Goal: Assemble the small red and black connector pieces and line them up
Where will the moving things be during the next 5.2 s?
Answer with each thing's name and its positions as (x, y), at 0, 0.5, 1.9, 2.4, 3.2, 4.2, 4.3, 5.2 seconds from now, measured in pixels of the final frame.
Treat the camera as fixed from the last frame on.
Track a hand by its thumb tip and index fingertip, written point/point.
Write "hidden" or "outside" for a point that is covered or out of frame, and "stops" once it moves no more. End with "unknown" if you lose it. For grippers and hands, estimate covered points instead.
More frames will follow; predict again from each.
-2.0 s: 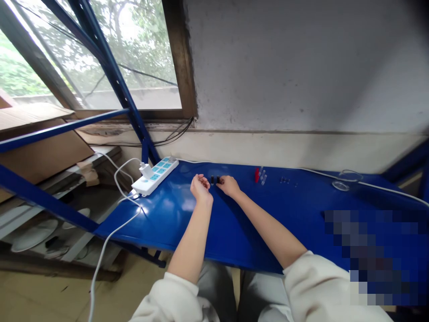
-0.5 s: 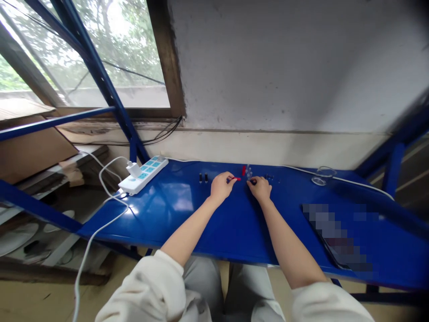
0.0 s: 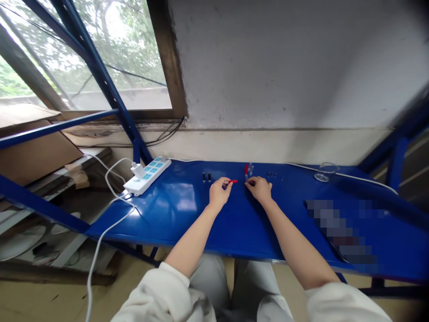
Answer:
red connector piece: (234, 182) (234, 179) (236, 182) (235, 185) (216, 177) stops
red connector piece: (246, 171) (246, 171) (246, 171) (246, 171) (246, 171) (246, 168) (246, 168) (230, 177)
clear plastic sleeve: hidden hidden hidden hidden (249, 172) (250, 173) (251, 173) (242, 177)
left hand: (231, 183)/(231, 181) (231, 181)/(231, 180) (233, 184)/(233, 181) (234, 185)/(233, 184) (201, 173)/(205, 175) (247, 178)/(248, 165) (246, 175)/(248, 167) (229, 179)/(227, 177)
right hand: (247, 182)/(247, 183) (243, 185)/(242, 186) (244, 184)/(244, 186) (238, 187)/(237, 187) (215, 182)/(215, 181) (251, 180)/(248, 176) (249, 180)/(248, 176) (242, 179)/(241, 178)

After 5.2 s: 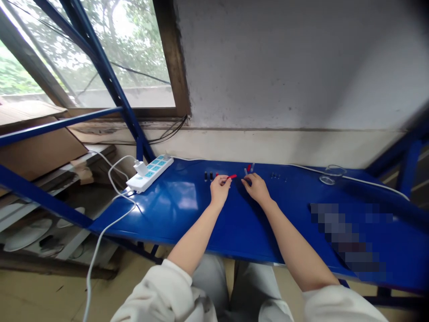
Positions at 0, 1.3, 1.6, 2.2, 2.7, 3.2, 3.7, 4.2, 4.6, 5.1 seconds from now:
red connector piece: (233, 177) (234, 179) (235, 183) (224, 177) stops
red connector piece: (249, 168) (249, 168) (249, 168) (249, 168) (249, 168) (246, 168) (244, 187) (237, 183) stops
clear plastic sleeve: (253, 166) (253, 166) (253, 166) (253, 166) (253, 166) (250, 170) (246, 175) (242, 179) hidden hidden
left hand: (231, 179)/(229, 177) (232, 178)/(231, 177) (234, 179)/(234, 174) (215, 173)/(216, 172) (239, 185)/(239, 190) (243, 191)/(243, 195) (241, 189)/(244, 180) (235, 183)/(238, 180) (235, 182)/(236, 178) (234, 180)/(235, 178)
right hand: (244, 179)/(243, 178) (238, 179)/(238, 180) (232, 186)/(233, 185) (224, 181)/(224, 181) (244, 179)/(246, 180) (244, 171)/(246, 171) (241, 188)/(242, 190) (240, 185)/(241, 187) (242, 184)/(241, 184) (243, 183)/(240, 181)

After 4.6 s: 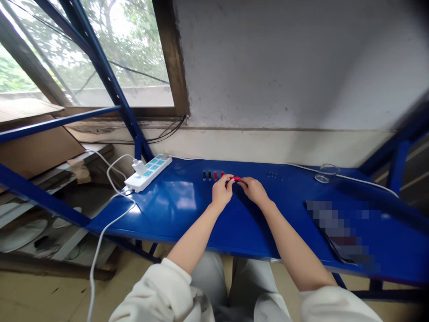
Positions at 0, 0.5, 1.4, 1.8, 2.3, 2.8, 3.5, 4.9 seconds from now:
red connector piece: (237, 179) (237, 178) (235, 178) (228, 175) (228, 175) (228, 175) (228, 175) hidden
left hand: (233, 180)/(234, 176) (232, 178)/(233, 176) (226, 174)/(228, 176) (218, 172)/(221, 174) (236, 184)/(235, 189) (237, 186)/(238, 190) (237, 185)/(238, 190) (232, 179)/(229, 167)
right hand: (240, 182)/(238, 183) (241, 181)/(238, 180) (232, 181)/(234, 182) (227, 179)/(229, 180) (238, 185)/(238, 182) (240, 186)/(238, 189) stops

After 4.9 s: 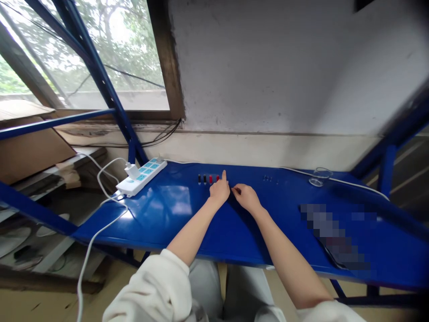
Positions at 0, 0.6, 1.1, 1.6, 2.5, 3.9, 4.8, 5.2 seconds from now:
red connector piece: (218, 178) (218, 178) (218, 178) (218, 178) (218, 178) hidden (232, 182) (231, 181)
red connector piece: hidden (231, 182) (232, 182) (225, 181) (231, 187) (240, 173) stops
clear plastic sleeve: hidden hidden hidden (234, 176) (234, 181) (245, 172) stops
left hand: (227, 182)/(224, 171) (228, 181)/(231, 180) (229, 181)/(230, 182) (222, 176)/(223, 183) (230, 183)/(232, 187) (222, 188)/(219, 172) (229, 181)/(229, 180) (225, 178)/(226, 185)
right hand: (234, 189)/(233, 193) (239, 179)/(236, 190) (237, 178)/(237, 190) (242, 175)/(238, 182) (229, 191)/(231, 191) (242, 177)/(241, 176) (239, 177)/(238, 189) (237, 178)/(237, 189)

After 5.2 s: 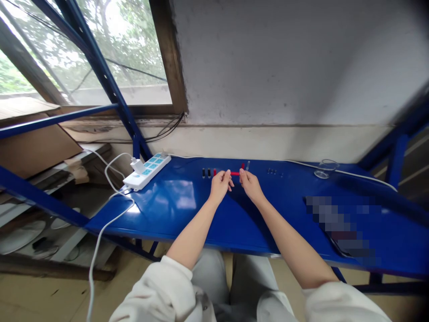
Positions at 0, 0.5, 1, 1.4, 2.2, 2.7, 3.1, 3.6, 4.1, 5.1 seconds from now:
red connector piece: (215, 172) (215, 172) (215, 172) (215, 172) (215, 172) (215, 172) (215, 172) (220, 175) (235, 175) (230, 177)
red connector piece: (235, 174) (228, 173) (232, 178) (232, 179) (242, 168) stops
clear plastic sleeve: hidden (236, 173) (228, 171) (236, 176) (247, 168) stops
left hand: (230, 171)/(231, 178) (224, 168)/(226, 177) (232, 172)/(230, 177) (231, 172)/(232, 177) (236, 182)/(237, 185) (235, 183)/(236, 183) (224, 180)/(218, 165) (218, 175)/(220, 173) (231, 172)/(232, 175) (229, 172)/(230, 177)
right hand: (242, 171)/(242, 182) (243, 170)/(244, 181) (235, 176)/(233, 177) (232, 183)/(232, 183) (243, 172)/(244, 174) (245, 172)/(247, 175) (245, 172)/(249, 173) (242, 175)/(245, 179) (240, 171)/(238, 180) (228, 181)/(230, 183)

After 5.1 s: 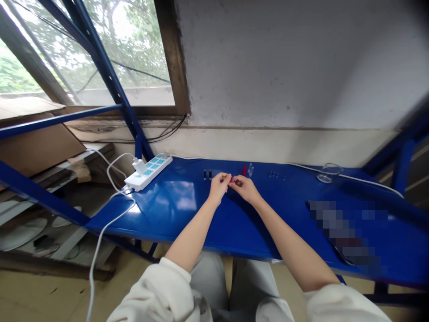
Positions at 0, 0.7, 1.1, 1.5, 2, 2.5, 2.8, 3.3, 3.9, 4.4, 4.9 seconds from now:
black connector piece: (210, 174) (210, 174) (210, 174) (210, 174) (211, 173) (233, 176) (233, 177) (233, 176) (223, 175) (229, 181) (243, 181)
red connector piece: (232, 180) (244, 174) stops
clear plastic sleeve: (229, 177) (249, 173) stops
clear plastic sleeve: hidden hidden hidden hidden hidden hidden hidden hidden (235, 173) (228, 173) (248, 179)
left hand: (231, 175)/(231, 179) (228, 183)/(231, 185) (230, 184)/(233, 185) (224, 181)/(221, 169) (213, 175)/(213, 171) (231, 175)/(233, 173) (230, 174)/(232, 174) (229, 173)/(231, 177) (218, 169)/(221, 179) (228, 173)/(229, 179) (229, 176)/(230, 179)
right hand: (229, 183)/(232, 185) (245, 177)/(246, 179) (246, 178)/(248, 179) (248, 178)/(251, 180) (243, 180)/(248, 186) (240, 172)/(240, 184) (240, 173)/(241, 184) (239, 174)/(241, 185) (245, 171)/(242, 182) (231, 182)/(230, 181) (243, 185)/(246, 186)

